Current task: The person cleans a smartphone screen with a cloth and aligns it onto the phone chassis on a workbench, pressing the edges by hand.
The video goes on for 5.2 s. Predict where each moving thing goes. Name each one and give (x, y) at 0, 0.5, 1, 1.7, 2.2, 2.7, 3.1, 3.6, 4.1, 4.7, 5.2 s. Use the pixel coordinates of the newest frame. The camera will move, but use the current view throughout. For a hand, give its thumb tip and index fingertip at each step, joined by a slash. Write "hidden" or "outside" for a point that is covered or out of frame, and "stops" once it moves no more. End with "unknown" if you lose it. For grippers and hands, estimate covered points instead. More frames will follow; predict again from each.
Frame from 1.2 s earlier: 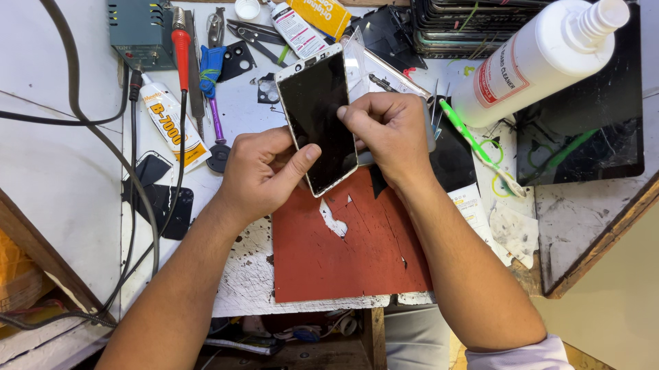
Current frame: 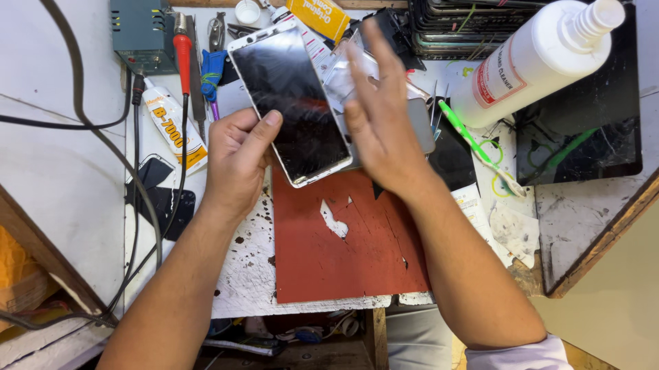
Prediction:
white-framed smartphone with black screen: (290, 105) (306, 106) (314, 101) (309, 135) (306, 131) (308, 136) (307, 138) (313, 142) stops
left hand: (276, 112)/(279, 132) (294, 128)/(305, 134) (260, 107)/(272, 122) (275, 125)/(271, 94) (288, 129)/(263, 68) (293, 137)/(273, 73) (292, 137)/(260, 67) (303, 155)/(264, 70) (305, 154)/(268, 72) (305, 155)/(269, 76) (302, 152)/(267, 70)
right hand: (347, 107)/(327, 59) (339, 112)/(336, 71) (325, 125)/(322, 102) (350, 111)/(359, 84) (349, 120)/(342, 108) (349, 123)/(343, 119) stops

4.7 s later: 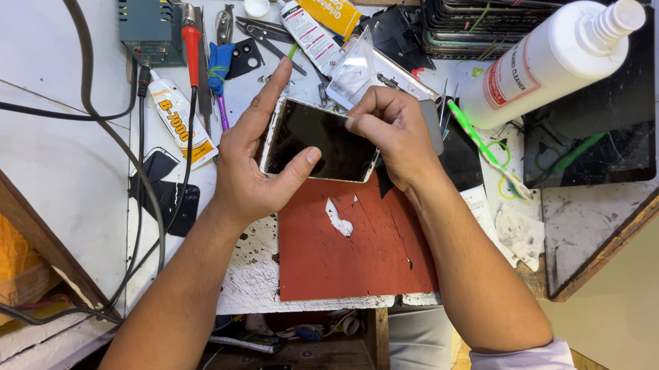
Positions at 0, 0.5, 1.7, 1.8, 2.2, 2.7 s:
white-framed smartphone with black screen: (319, 141) (319, 140) (301, 144) (310, 152) (303, 141) (295, 126)
left hand: (313, 153)/(280, 73) (311, 150)/(278, 66) (290, 122)/(262, 64) (301, 132)/(280, 75) (287, 119)/(262, 63) (276, 114)/(243, 68)
right hand: (357, 122)/(355, 123) (357, 121)/(353, 122) (330, 128)/(334, 133) (330, 124)/(348, 140) (365, 97)/(351, 103) (350, 123)/(342, 117)

